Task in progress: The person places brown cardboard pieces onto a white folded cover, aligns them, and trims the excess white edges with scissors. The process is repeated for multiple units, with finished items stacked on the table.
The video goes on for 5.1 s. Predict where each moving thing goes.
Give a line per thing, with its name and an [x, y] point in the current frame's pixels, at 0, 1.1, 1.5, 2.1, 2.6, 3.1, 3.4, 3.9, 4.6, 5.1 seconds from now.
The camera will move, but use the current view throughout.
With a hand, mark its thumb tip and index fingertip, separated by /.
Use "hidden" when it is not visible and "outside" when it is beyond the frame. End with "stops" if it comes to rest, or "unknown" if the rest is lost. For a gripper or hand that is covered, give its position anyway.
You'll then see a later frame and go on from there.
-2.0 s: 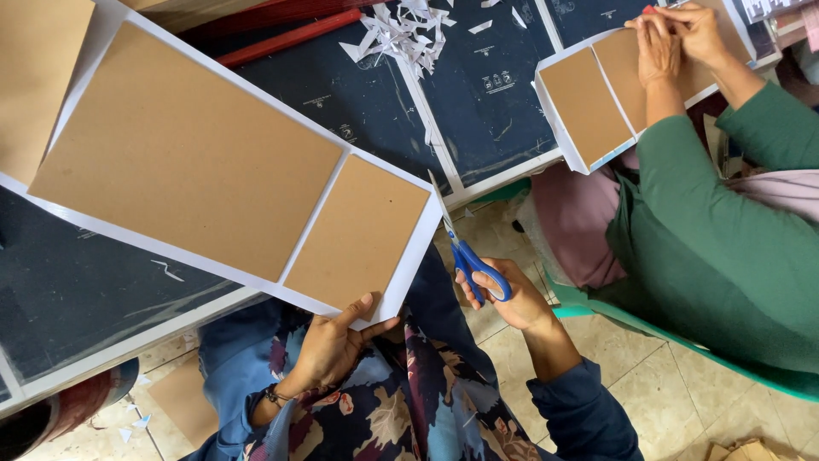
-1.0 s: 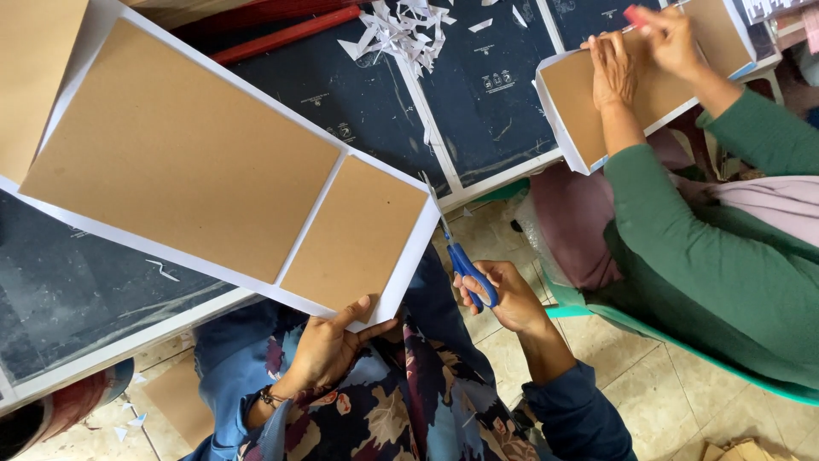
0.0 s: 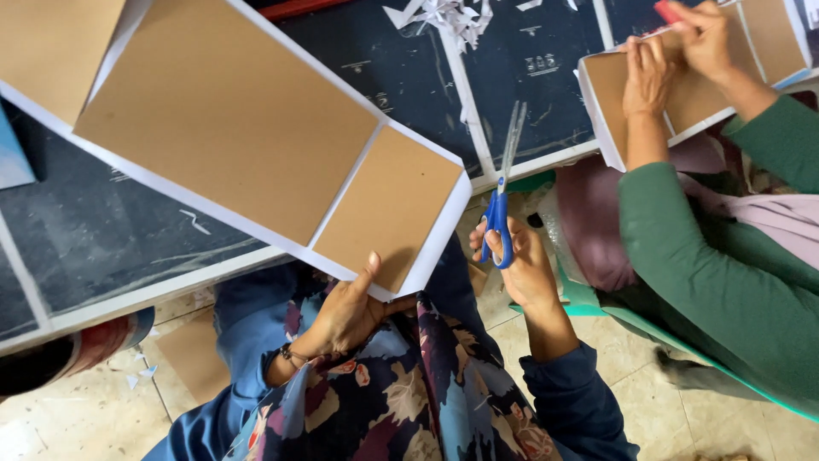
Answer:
blue-handled scissors: [500, 199] [532, 176] [536, 154] [457, 38] [482, 39] [485, 205] [476, 198] stops
white cover with three cardboard panels: [230, 122] [291, 145] [280, 183] [247, 214] [250, 210] [247, 199] stops
left hand: [378, 255]/[390, 246] [115, 174]/[111, 171] [73, 251]/[29, 253] [385, 265]/[410, 242] [402, 205]/[407, 206] [406, 186]/[412, 187] stops
right hand: [484, 230]/[483, 231] [482, 225]/[509, 214] [493, 193]/[517, 186] [437, 101]/[457, 78] [456, 90]/[475, 86] [479, 234]/[466, 236] [470, 226]/[457, 233] [469, 223]/[456, 229] [465, 223]/[452, 230] [456, 226]/[452, 233]

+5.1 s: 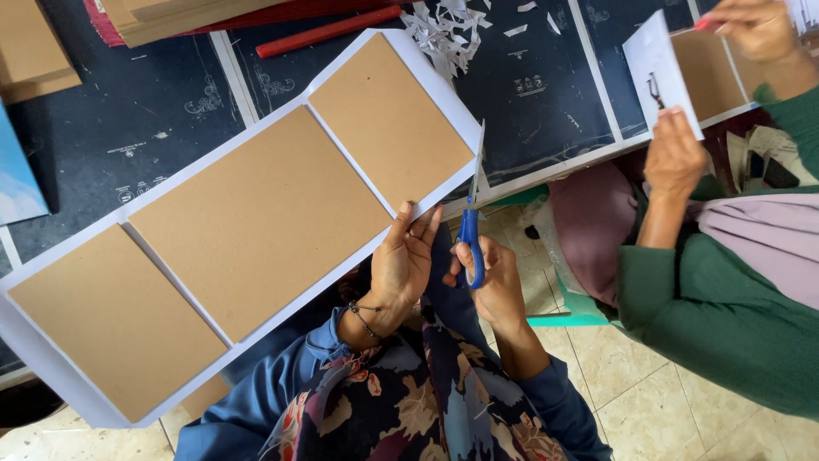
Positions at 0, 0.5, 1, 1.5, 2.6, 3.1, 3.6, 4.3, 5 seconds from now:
blue-handled scissors: [470, 214] [468, 208] [468, 206] [508, 150] [587, 34] [490, 115] [430, 133] [434, 206] [413, 238]
white cover with three cardboard panels: [250, 228] [250, 227] [252, 230] [263, 227] [312, 168] [215, 138] [111, 107] [104, 180] [112, 178]
left hand: [406, 207]/[414, 210] [406, 209]/[416, 210] [409, 211]/[417, 211] [417, 211]/[426, 217] [305, 39]/[324, 14] unknown
right hand: [456, 243]/[452, 251] [450, 237]/[447, 247] [449, 233]/[448, 246] [445, 185]/[466, 174] [495, 72]/[527, 74] [441, 156]/[464, 144] [402, 196]/[415, 174] [427, 244]/[432, 244] [420, 266]/[420, 277]

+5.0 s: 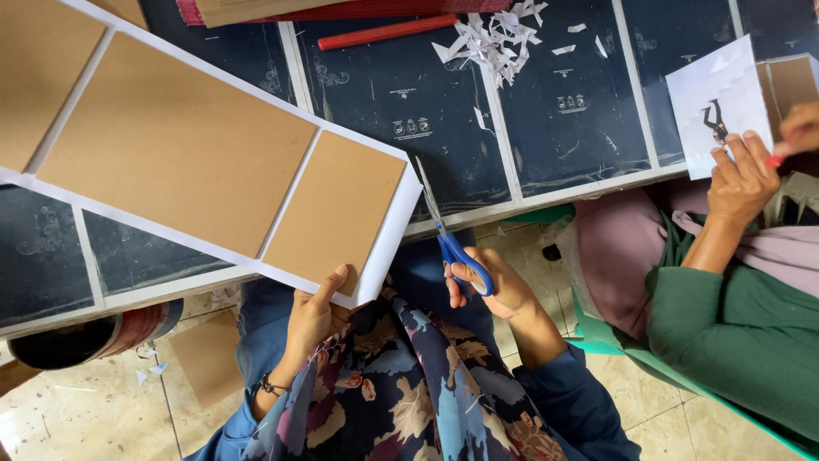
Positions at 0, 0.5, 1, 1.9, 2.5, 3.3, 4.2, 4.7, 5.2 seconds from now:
blue-handled scissors: [445, 237] [440, 231] [439, 233] [433, 230] [431, 228] [428, 227] [518, 178] [555, 178] [496, 223]
white cover with three cardboard panels: [173, 147] [172, 145] [169, 147] [168, 149] [165, 150] [167, 149] [264, 169] [288, 173] [309, 180]
left hand: [341, 270]/[340, 267] [337, 281]/[338, 282] [343, 273]/[343, 288] [343, 272]/[340, 290] [339, 277]/[335, 295] [338, 281]/[335, 300] [413, 167]/[415, 135] [430, 91]/[428, 83] [426, 67]/[425, 52]
right hand: [449, 265]/[447, 277] [441, 256]/[440, 268] [436, 262]/[443, 275] [429, 258]/[439, 271] [422, 257]/[434, 269] [419, 257]/[432, 268] [472, 221]/[501, 214] [524, 204]/[524, 213] [477, 248]/[471, 245]

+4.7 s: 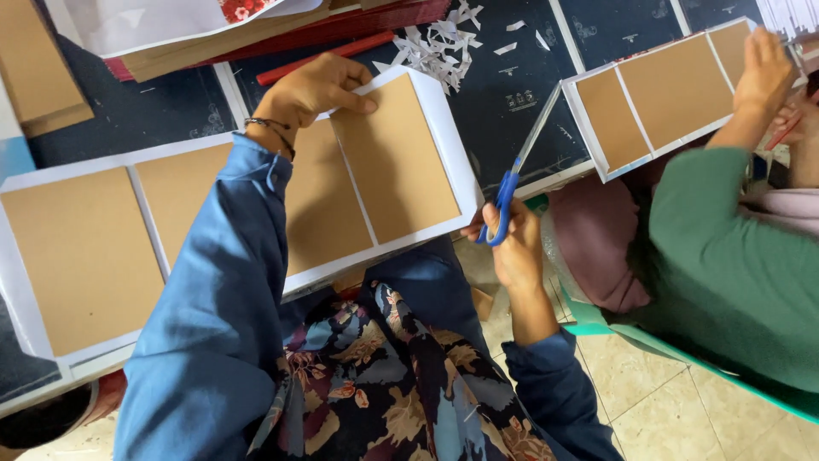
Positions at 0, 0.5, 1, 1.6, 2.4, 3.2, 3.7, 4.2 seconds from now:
blue-handled scissors: [512, 177] [461, 229] [464, 226] [462, 227] [461, 219] [498, 180] [482, 168] [482, 168]
white cover with three cardboard panels: [243, 211] [270, 211] [272, 211] [273, 212] [268, 215] [258, 213] [272, 221] [299, 239]
left hand: [374, 109]/[372, 101] [366, 87]/[363, 71] [368, 86]/[368, 70] [367, 87]/[366, 72] [367, 92]/[366, 77] [365, 91]/[362, 77] [293, 250]/[296, 219] [116, 357]/[118, 368]
right hand: [482, 209]/[484, 217] [441, 259]/[437, 256] [444, 258]/[443, 255] [440, 252]/[442, 259] [438, 244]/[444, 260] [485, 182]/[483, 165] [454, 211]/[460, 199] [477, 236]/[480, 225]

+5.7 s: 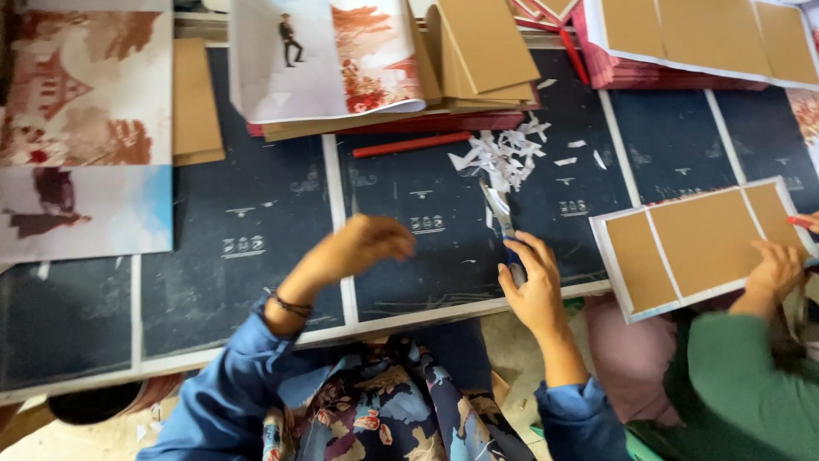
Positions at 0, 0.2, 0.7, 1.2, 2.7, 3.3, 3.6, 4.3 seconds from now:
printed cover sheet with white back: [326, 56] [326, 56] [328, 56] [319, 107] [318, 272] [311, 277] [302, 278] [302, 278]
left hand: [407, 241]/[415, 240] [277, 158]/[278, 158] [248, 83]/[240, 81] [269, 49]/outside [133, 288]/[139, 255] [126, 318]/[139, 282] [100, 318]/[107, 292] unknown
right hand: [507, 263]/[508, 241] [508, 264]/[511, 245] [506, 252]/[519, 244] [486, 240]/[484, 221] [515, 263]/[524, 229] [506, 257]/[499, 238] [522, 128]/[534, 129] [501, 74]/[552, 48]

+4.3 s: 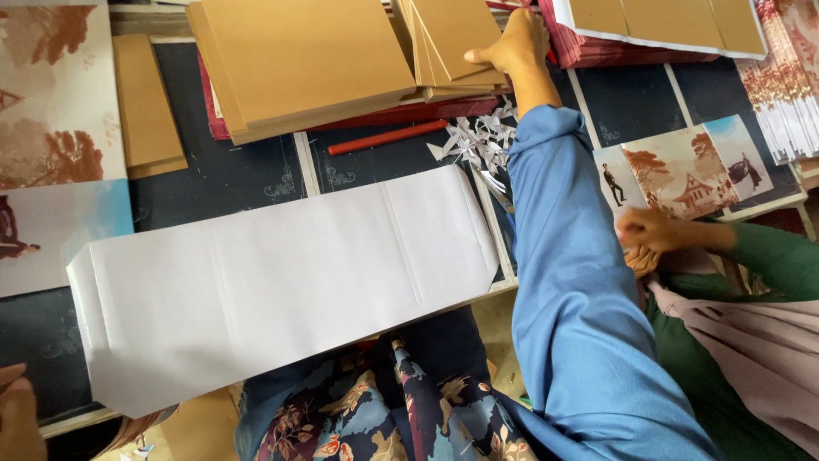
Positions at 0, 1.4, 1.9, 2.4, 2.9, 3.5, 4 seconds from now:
small brown cardboard piece: [458, 35] [443, 257] [440, 253] [439, 252] [424, 256] stops
right hand: [465, 58]/[514, 29] [469, 275]/[490, 241] [467, 274]/[486, 243] [466, 274]/[485, 242] [463, 271]/[477, 241] [464, 270]/[477, 240] [473, 264]/[476, 243]

